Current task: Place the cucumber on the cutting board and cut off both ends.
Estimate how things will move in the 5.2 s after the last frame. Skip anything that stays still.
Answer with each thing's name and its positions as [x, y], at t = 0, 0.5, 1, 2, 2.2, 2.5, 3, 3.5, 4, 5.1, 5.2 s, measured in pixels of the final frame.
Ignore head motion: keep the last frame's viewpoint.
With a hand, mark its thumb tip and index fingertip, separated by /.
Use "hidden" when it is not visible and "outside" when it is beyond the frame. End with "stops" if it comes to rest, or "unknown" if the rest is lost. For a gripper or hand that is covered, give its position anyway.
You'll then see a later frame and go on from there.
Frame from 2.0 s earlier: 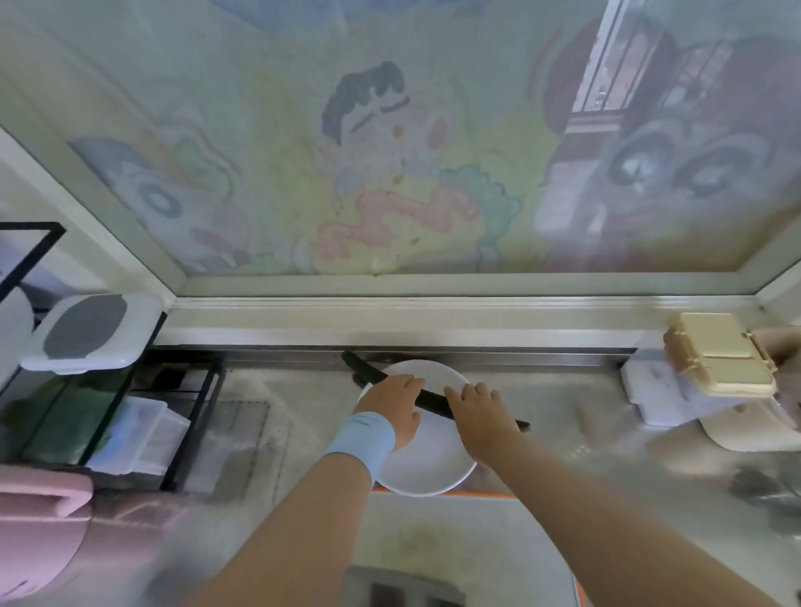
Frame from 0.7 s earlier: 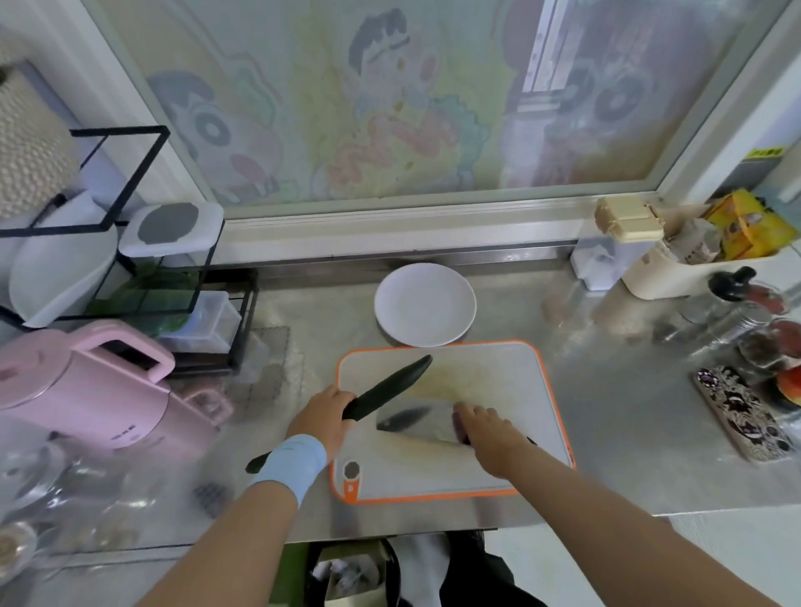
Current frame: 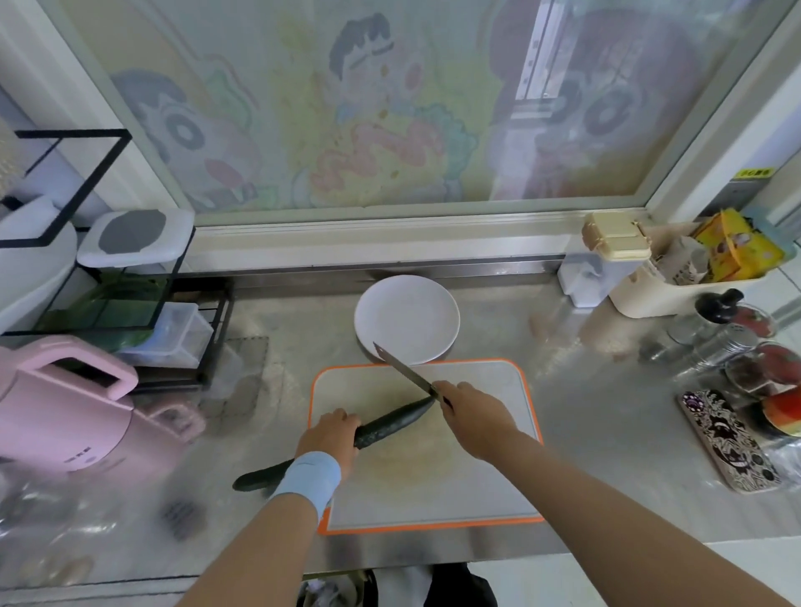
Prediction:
long dark green cucumber: [350, 441] [339, 442] [326, 456] [327, 454] [324, 453] [332, 443] [332, 443] [332, 443] [358, 440] [388, 434] [387, 434]
steel cleaver with black handle: [413, 374] [417, 373] [400, 385] [389, 389] [392, 372] [416, 345] [387, 354] [383, 361] [410, 368] [417, 397] [415, 399]
small cucumber end piece: hidden hidden hidden hidden hidden [408, 395] [338, 377] [333, 383] stops
left hand: [357, 441]/[358, 422] [392, 416]/[402, 395] [388, 424]/[394, 409] [389, 415]/[396, 403] [392, 411]/[395, 398] [411, 392]/[403, 384] [336, 374]/[343, 368] [346, 405]/[344, 401] [405, 422]/[405, 411] stops
right hand: [447, 397]/[436, 386] [452, 393]/[441, 381] [432, 403]/[421, 384] [420, 412]/[412, 405] [422, 392]/[423, 398] [445, 372]/[441, 376] [413, 371]/[412, 376] [410, 378]/[409, 383] [443, 390]/[431, 386] [452, 424]/[445, 422] [450, 427]/[445, 427]

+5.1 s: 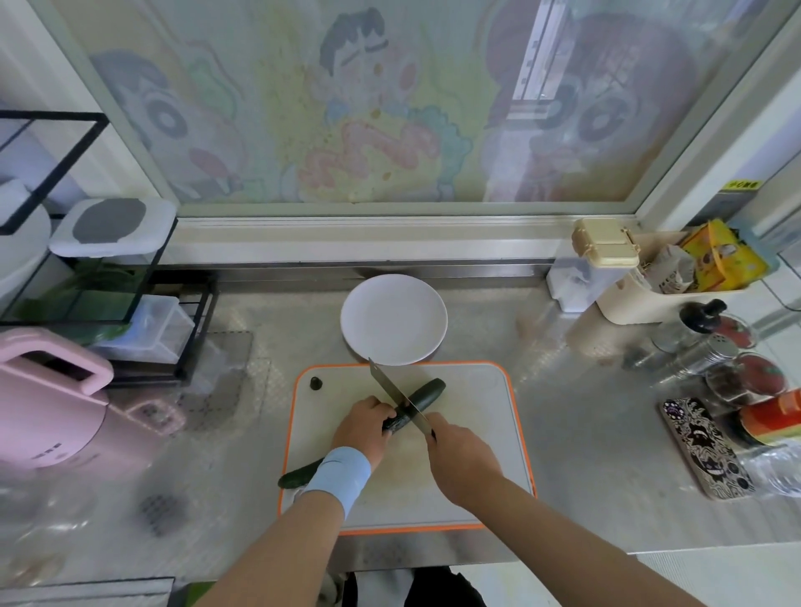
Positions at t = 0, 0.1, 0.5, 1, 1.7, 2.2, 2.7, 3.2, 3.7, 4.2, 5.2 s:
long dark green cucumber: [369, 437] [369, 437] [366, 435] [364, 434] [370, 442] [373, 440] [375, 440] [362, 451] [363, 448] [364, 447] [383, 424]
steel cleaver with black handle: [400, 399] [399, 401] [395, 402] [391, 401] [369, 408] [370, 430] [362, 424] [346, 414] [320, 456] [323, 458] [311, 442]
left hand: [388, 422]/[396, 407] [388, 422]/[393, 409] [388, 424]/[392, 413] [386, 424]/[391, 413] [355, 458]/[357, 441] [352, 452]/[357, 443] [352, 454]/[358, 444] [304, 493]/[317, 478] [316, 487]/[323, 476] [318, 484]/[321, 473] [300, 492]/[288, 485]
right hand: [434, 429]/[427, 427] [432, 432]/[427, 431] [429, 441]/[423, 427] [424, 446]/[419, 436] [399, 440]/[402, 450] [403, 464]/[408, 473] [396, 466]/[397, 463] [378, 447]/[384, 460] [354, 494]/[361, 501] [355, 497]/[360, 497] [343, 476]/[354, 485]

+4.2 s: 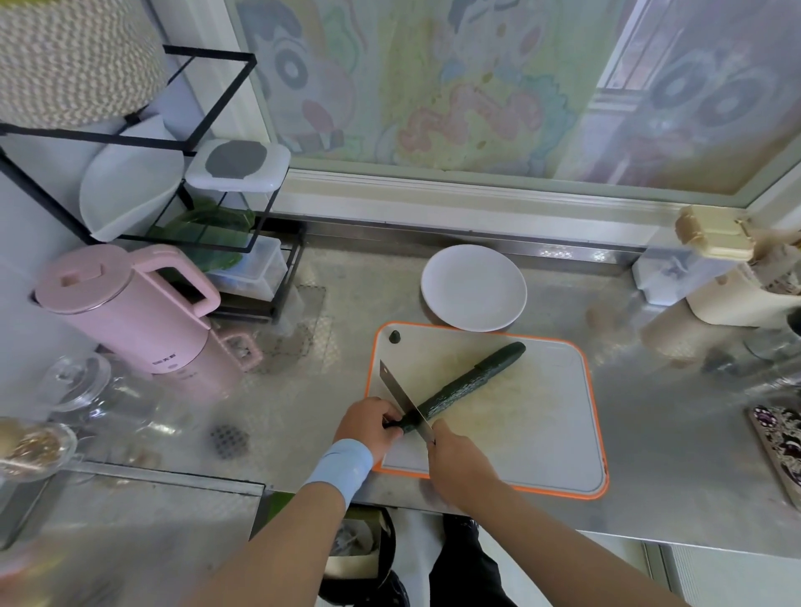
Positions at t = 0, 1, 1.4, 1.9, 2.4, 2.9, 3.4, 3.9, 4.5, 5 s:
long dark green cucumber: [444, 398] [467, 379] [467, 379] [467, 379] [467, 379] [467, 379] [467, 379] [467, 379] [485, 373] [464, 383]
steel cleaver with black handle: [405, 402] [401, 383] [386, 404] [390, 402] [389, 375] [417, 343] [436, 313] [480, 303] [553, 355] [548, 352]
small cucumber end piece: hidden hidden hidden hidden [386, 409] [394, 388] [377, 340] [388, 340] stops
short thin cucumber section: hidden [379, 421] [382, 418] [379, 416] [385, 412] [390, 408] [395, 405] [395, 405] [395, 405] [402, 397]
left hand: [398, 425]/[400, 416] [382, 429]/[371, 421] [383, 417]/[383, 413] [383, 415]/[385, 408] [382, 411]/[382, 410] [396, 387]/[398, 391] [384, 342]/[393, 335] [445, 347]/[452, 338] [497, 369]/[496, 362] [460, 373]/[462, 350]
right hand: [434, 442]/[438, 442] [429, 418]/[438, 429] [424, 432]/[427, 433] [426, 426]/[427, 431] [417, 400]/[426, 413] [446, 368]/[452, 381] [462, 337]/[470, 352] [511, 330]/[499, 323] [566, 410]/[570, 377] [548, 386]/[543, 375]

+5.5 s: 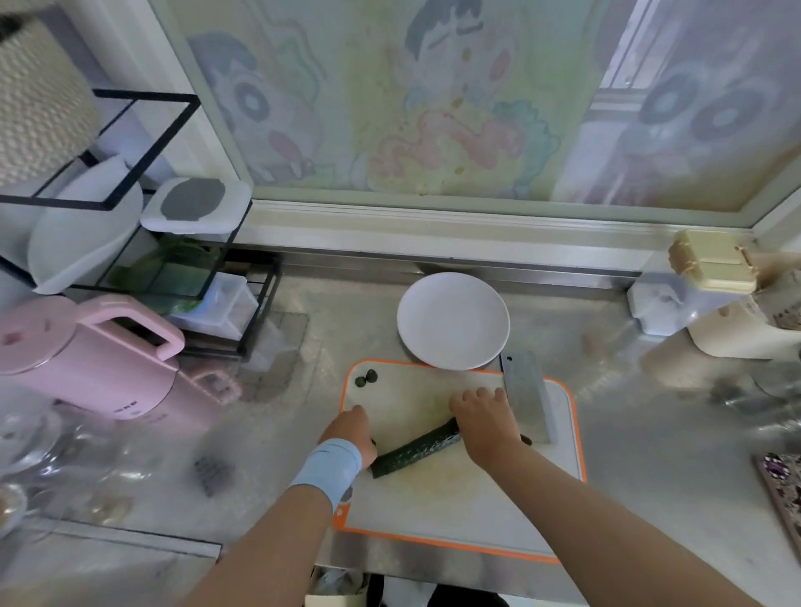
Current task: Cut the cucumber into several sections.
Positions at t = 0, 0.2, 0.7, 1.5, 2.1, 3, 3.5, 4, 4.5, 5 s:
steel cleaver with black handle: [526, 400] [526, 400] [526, 400] [526, 400] [526, 400] [526, 400] [526, 400] [526, 400] [534, 402] [537, 423]
short thin cucumber section: [372, 443] [379, 413] [404, 374] [393, 369] stops
thick tapered cucumber section: [476, 417] [464, 395] [445, 375] [457, 380] [445, 380] stops
straight cucumber section: hidden hidden hidden [394, 403] [397, 401] [401, 394] [478, 399] [484, 381] [490, 388] [490, 388]
bumpy cucumber section: hidden hidden hidden [382, 458] [399, 427] [400, 428] [439, 428] [443, 428] [441, 449] [424, 450]
left hand: [364, 441]/[362, 425] [381, 413]/[382, 410] [405, 377]/[413, 359] [374, 464]/[378, 458] [392, 431]/[398, 420] [390, 430]/[400, 426] [428, 427]/[443, 417] [436, 426]/[446, 418] [435, 449]/[445, 436] [414, 442]/[432, 429]
right hand: [477, 425]/[461, 404] [472, 401]/[454, 382] [442, 393]/[437, 386] [409, 408]/[401, 395] [462, 385]/[445, 370] [423, 397]/[417, 383] [496, 406]/[485, 396] [502, 389]/[489, 361] [540, 452]/[553, 416] [534, 441]/[527, 420]

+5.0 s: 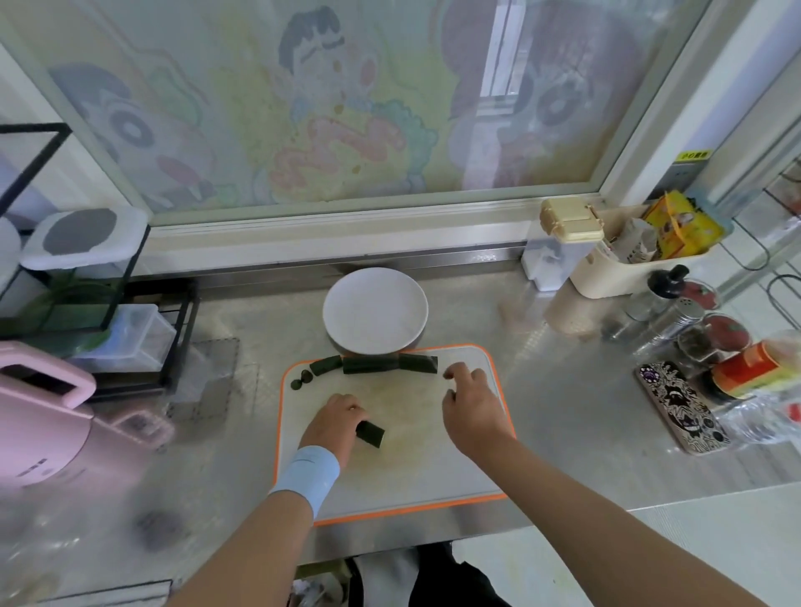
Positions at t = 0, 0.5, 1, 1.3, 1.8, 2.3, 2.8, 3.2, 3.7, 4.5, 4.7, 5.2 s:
steel cleaver with black handle: [457, 379] [371, 403] [347, 401] [351, 407] [350, 408] [346, 406] [343, 409] [334, 401] [354, 372] [365, 353] [363, 354] [345, 359]
bumpy cucumber section: [365, 432] [368, 428] [370, 428] [369, 429] [368, 429] [369, 429] [367, 430] [363, 427] [364, 431] [341, 447] stops
cucumber section half: hidden hidden hidden hidden hidden hidden hidden hidden [371, 409] [374, 403] [338, 397] [308, 394]
left hand: [354, 427]/[370, 411] [368, 457]/[373, 439] [365, 451]/[373, 438] [368, 447]/[371, 438] [369, 445]/[370, 438] [369, 443]/[369, 438] [369, 443]/[373, 435] [366, 446]/[371, 437] [355, 431]/[360, 417] [366, 396]/[373, 387] [329, 391]/[340, 384] [292, 399]/[311, 376]
right hand: [456, 394]/[448, 379] [403, 417]/[400, 425] [388, 418]/[390, 426] [395, 424]/[397, 430] [404, 429]/[396, 427] [405, 430]/[393, 425] [400, 435]/[388, 430] [376, 427]/[377, 428] [387, 389]/[396, 411] [397, 367]/[397, 367] [384, 362]/[385, 362] [362, 367]/[364, 367]

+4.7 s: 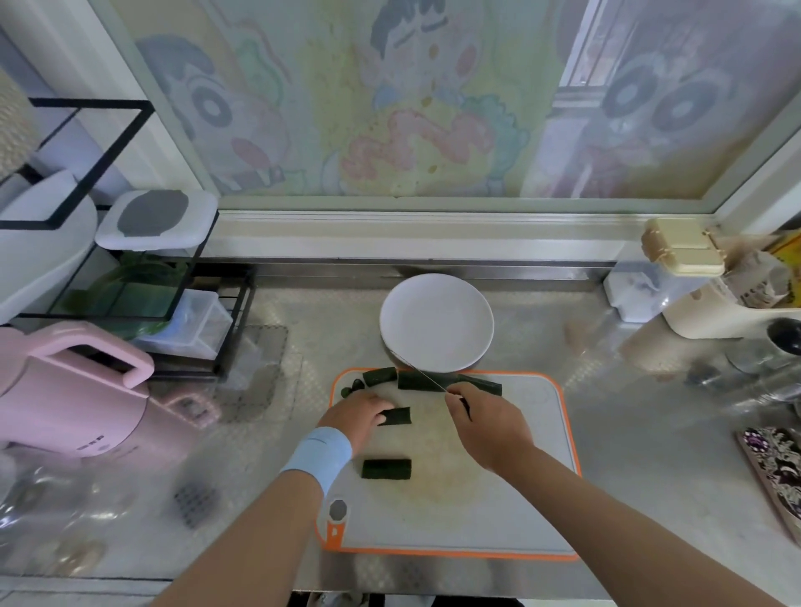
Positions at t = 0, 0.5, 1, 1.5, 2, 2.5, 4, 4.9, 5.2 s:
steel cleaver with black handle: [428, 378] [410, 382] [405, 386] [420, 399] [461, 356] [500, 350] [396, 464] stops
straight cucumber section: [481, 387] [481, 387] [481, 387] [481, 387] [481, 387] [484, 397] [414, 479] stops
bumpy cucumber section: [387, 468] [387, 468] [370, 450] [364, 427] stops
cucumber section half: [392, 415] [361, 408] stops
left hand: [383, 408]/[394, 400] [344, 410]/[366, 388] [365, 450]/[375, 435] [355, 429]/[364, 415] [442, 391]/[451, 376] [477, 395]/[486, 376] [404, 498]/[415, 488] stops
right hand: [451, 391]/[448, 387] [426, 392]/[425, 390] [427, 399]/[428, 402] [451, 425]/[451, 428] [498, 385]/[492, 393] [535, 378]/[525, 387] [439, 466]/[449, 480] [454, 472]/[456, 479] [452, 472]/[453, 475]

